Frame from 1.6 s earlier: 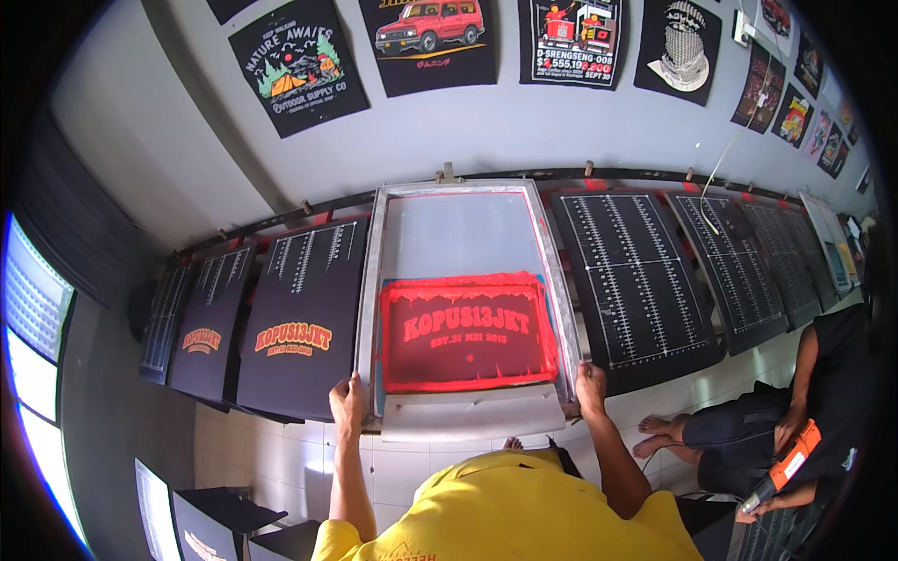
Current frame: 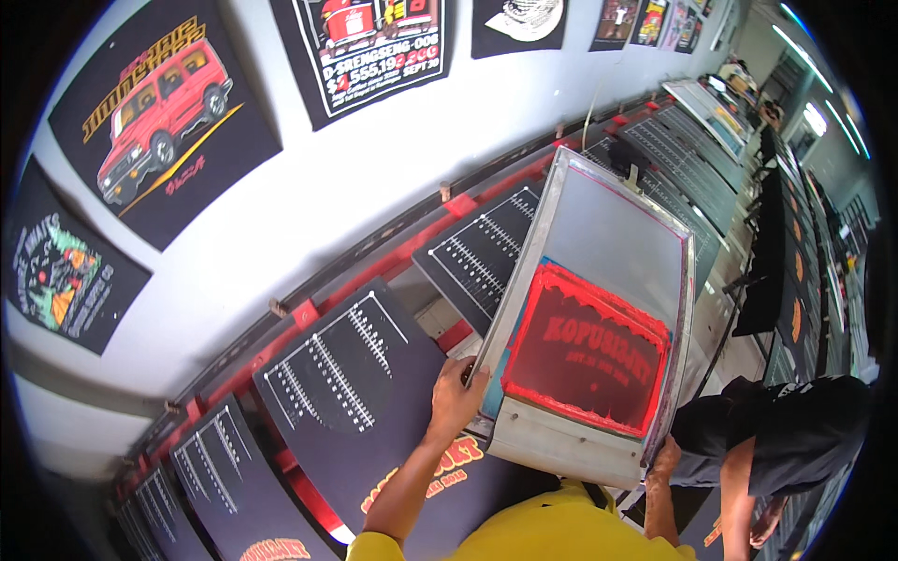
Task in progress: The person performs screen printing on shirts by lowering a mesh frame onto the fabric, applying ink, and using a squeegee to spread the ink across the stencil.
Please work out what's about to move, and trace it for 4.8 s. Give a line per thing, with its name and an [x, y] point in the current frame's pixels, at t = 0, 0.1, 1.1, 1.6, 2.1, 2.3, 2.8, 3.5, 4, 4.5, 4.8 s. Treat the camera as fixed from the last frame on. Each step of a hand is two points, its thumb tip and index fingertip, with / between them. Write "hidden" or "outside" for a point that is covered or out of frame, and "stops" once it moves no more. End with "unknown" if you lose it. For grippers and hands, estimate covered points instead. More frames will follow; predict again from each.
screen frame with red ink: [600, 309] [604, 310] [621, 311] [629, 314] [651, 307] [667, 307] [707, 321] [750, 328] [761, 308] [765, 253] [749, 218]
metal squeegee for red ink: [567, 446] [566, 446] [563, 442] [566, 445] [595, 435] [610, 431] [647, 419] [696, 404] [716, 375] [736, 315] [740, 284]
left hand: [484, 369]/[475, 361] [485, 365]/[476, 355] [501, 348]/[493, 338] [503, 352]/[497, 340] [533, 348]/[524, 337] [553, 339]/[543, 328] [608, 316]/[599, 310] [668, 305]/[659, 304] [692, 281]/[684, 282] [704, 238]/[697, 241] [701, 223]/[694, 226]
right hand: [669, 432]/[657, 437] [667, 436]/[655, 440] [653, 452]/[644, 457] [656, 455]/[648, 456] [677, 440]/[666, 449] [683, 441]/[673, 450] [700, 455]/[689, 463] [735, 451]/[726, 459] [751, 424]/[742, 432] [774, 355]/[768, 365] [775, 306]/[771, 314]

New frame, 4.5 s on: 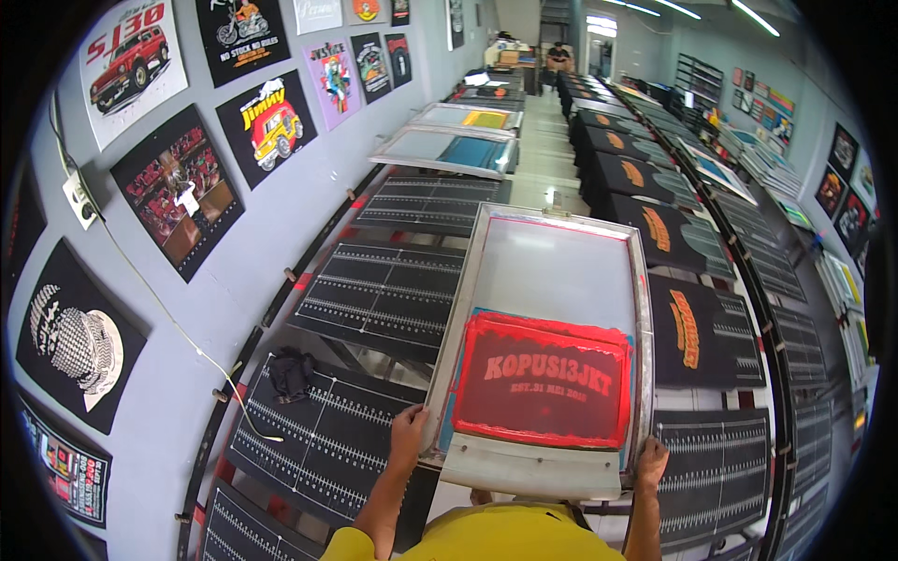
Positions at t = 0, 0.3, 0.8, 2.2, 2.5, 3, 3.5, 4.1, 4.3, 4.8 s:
screen frame with red ink: [550, 337] [508, 287] [446, 252] [395, 243] [382, 240] [382, 240] [382, 240] hidden hidden hidden
metal squeegee for red ink: [532, 468] [530, 406] [518, 305] [475, 248] [488, 205] [488, 205] hidden hidden hidden hidden
screen frame with smaller blue stencil: [449, 150] [449, 150] [449, 150] [449, 150] [449, 150] [452, 155] [443, 172] [446, 132] [463, 115] [539, 100]
left hand: [423, 409]/[424, 407] [419, 378]/[419, 378] [422, 346]/[421, 351] [421, 320]/[421, 343] [421, 265]/[415, 277] [461, 192]/[450, 197] [447, 204]/[446, 211] [449, 136]/[450, 143] [462, 122]/[463, 128] [500, 96]/[502, 101]
right hand: [650, 437]/[647, 450] [626, 354]/[627, 368] [553, 244]/[555, 254] [463, 206]/[466, 209] [493, 173]/[491, 177] [503, 139]/[502, 141] [485, 146]/[487, 153] [498, 116]/[498, 122] [517, 108]/[515, 112] [582, 112]/[581, 114]

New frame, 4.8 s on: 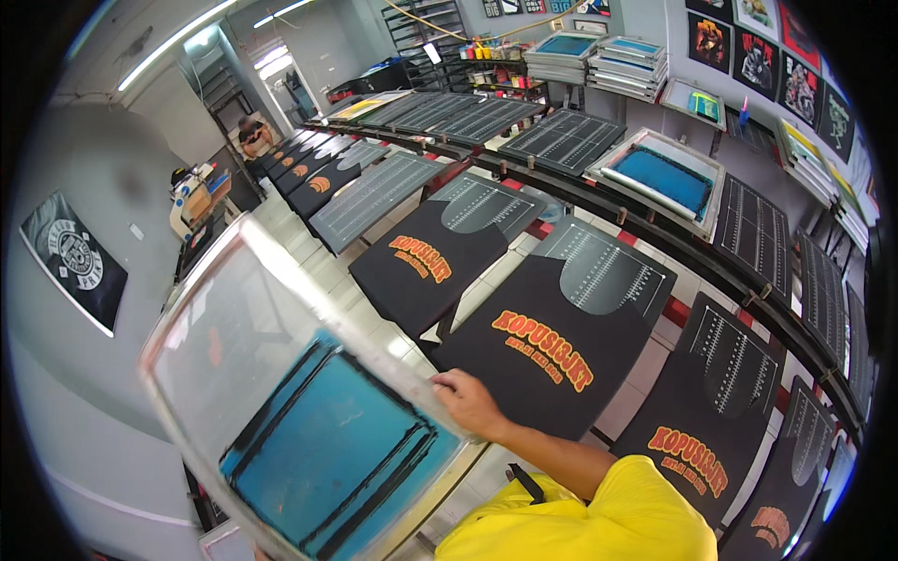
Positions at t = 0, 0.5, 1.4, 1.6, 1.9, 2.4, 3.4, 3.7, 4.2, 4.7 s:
screen frame with smaller blue stencil: [295, 400] [419, 272] [470, 238] [468, 239] [468, 243] [457, 228] stops
screen frame with larger blue stencil: [662, 180] [662, 180] [662, 180] [662, 180] [662, 180] [662, 180] [668, 185] [661, 189] [630, 260] [587, 318]
metal squeegee with green blade: [643, 205] [643, 205] [643, 205] [643, 205] [643, 205] [643, 205] [654, 217] [643, 244] [572, 358] [519, 409]
left hand: [255, 531]/[269, 524] [311, 310]/[318, 320] [384, 228]/[377, 239] [384, 229]/[380, 239] [378, 227]/[375, 232] [503, 183]/[506, 182] [588, 177]/[592, 180] [571, 187]/[573, 192] [500, 282]/[501, 281] [458, 344]/[461, 328]
right hand: [438, 389]/[433, 384] [520, 339]/[520, 335] [492, 317]/[499, 317] [482, 312]/[491, 312] [504, 306]/[507, 305] [696, 259]/[693, 266] [730, 247]/[731, 256] [734, 274]/[728, 285] [695, 401]/[682, 413] [635, 454]/[621, 465]

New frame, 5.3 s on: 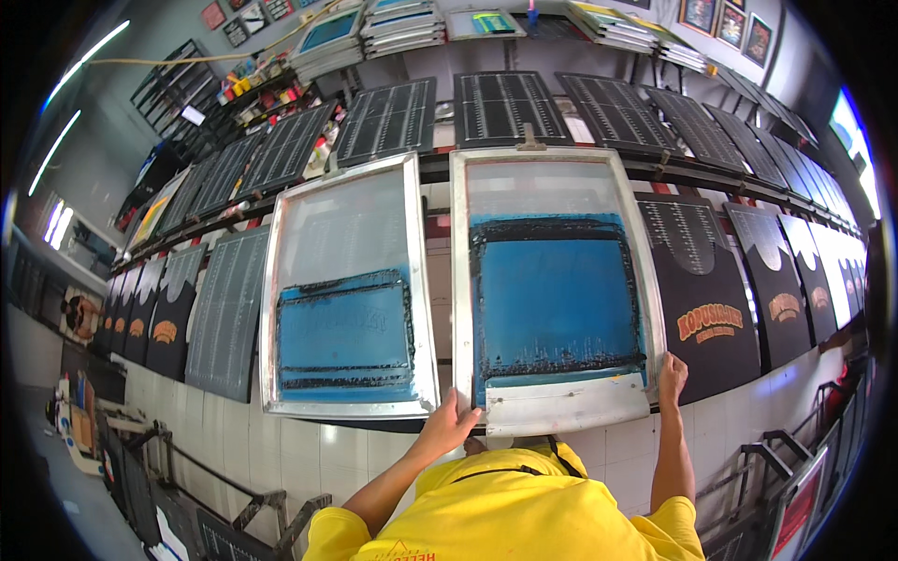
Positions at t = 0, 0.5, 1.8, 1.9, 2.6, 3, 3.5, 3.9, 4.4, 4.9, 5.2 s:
metal squeegee with green blade: [567, 405] [566, 406] [579, 336] [579, 325] [564, 253] [564, 241] [576, 350] [577, 374] [571, 393] stops
left hand: [479, 411]/[452, 389] [473, 413]/[455, 387] [458, 413]/[447, 386] stops
right hand: [671, 353]/[668, 359] [636, 396]/[639, 371] [612, 350]/[605, 333] [611, 340]/[605, 323] [584, 272]/[583, 253] [587, 258]/[585, 239] [606, 369]/[604, 347] [603, 391]/[600, 370] [598, 410]/[593, 390] [601, 411]/[595, 392] [602, 400]/[595, 381]

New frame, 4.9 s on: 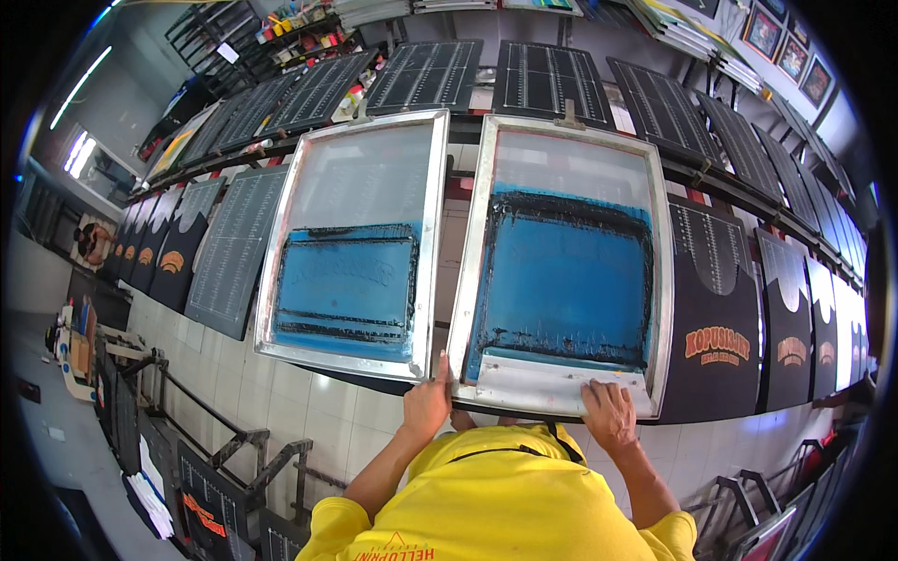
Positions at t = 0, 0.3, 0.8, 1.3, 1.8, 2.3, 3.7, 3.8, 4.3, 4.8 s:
metal squeegee with green blade: [563, 387] [565, 381] [554, 391] [558, 349] [583, 319] [471, 240] [346, 226] [350, 228] [336, 241] [328, 326]
left hand: [443, 390]/[440, 353] [445, 385]/[437, 352] [442, 386]/[433, 355] [449, 381]/[438, 353] [455, 389]/[440, 359] [395, 380]/[390, 388] [358, 372]/[352, 369] [358, 373]/[353, 370] [357, 372]/[351, 369] [350, 384]/[347, 378]
right hand: [589, 409]/[587, 388] [593, 398]/[589, 377] [582, 410]/[581, 388] [592, 362]/[592, 342] [620, 326]/[621, 314] [521, 257]/[528, 240] [364, 235]/[361, 218] [367, 238]/[364, 221] [360, 253]/[353, 235] [358, 344]/[348, 322]

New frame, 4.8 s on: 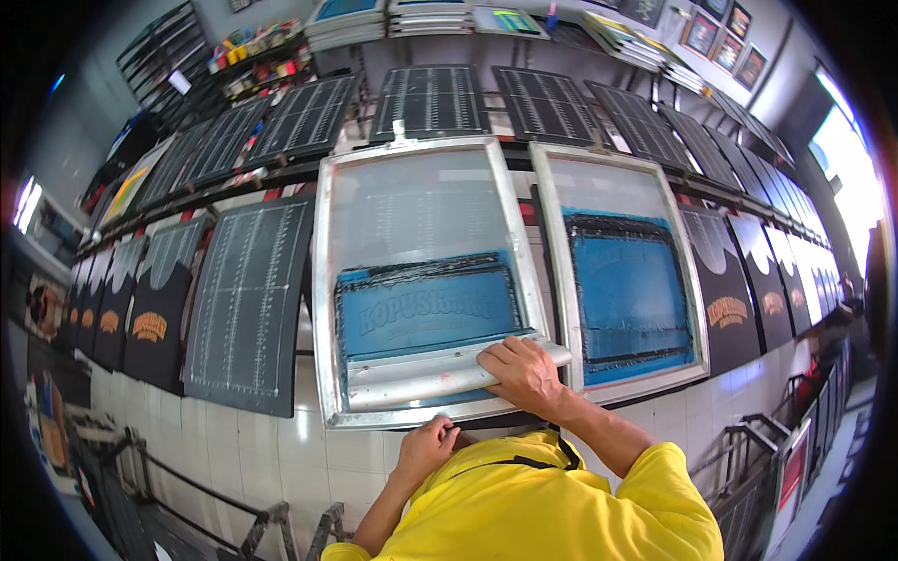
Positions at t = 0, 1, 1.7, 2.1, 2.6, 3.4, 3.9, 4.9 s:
metal squeegee with green blade: [452, 374] [639, 261] [625, 245] [629, 249] [627, 247] [625, 238] [639, 278] [457, 296]
left hand: [458, 431]/[448, 427] [561, 404]/[543, 395] [563, 402]/[546, 378] [562, 399]/[546, 376] [562, 401]/[547, 379] [567, 401]/[549, 378] [570, 403]/[551, 378] [480, 454]/[472, 435]
right hand: [491, 384]/[487, 363] [653, 279]/[659, 262] [637, 260]/[641, 244] [642, 262]/[647, 248] [640, 261]/[644, 248] [641, 230]/[636, 229] [662, 268]/[654, 269] [484, 288]/[484, 276]

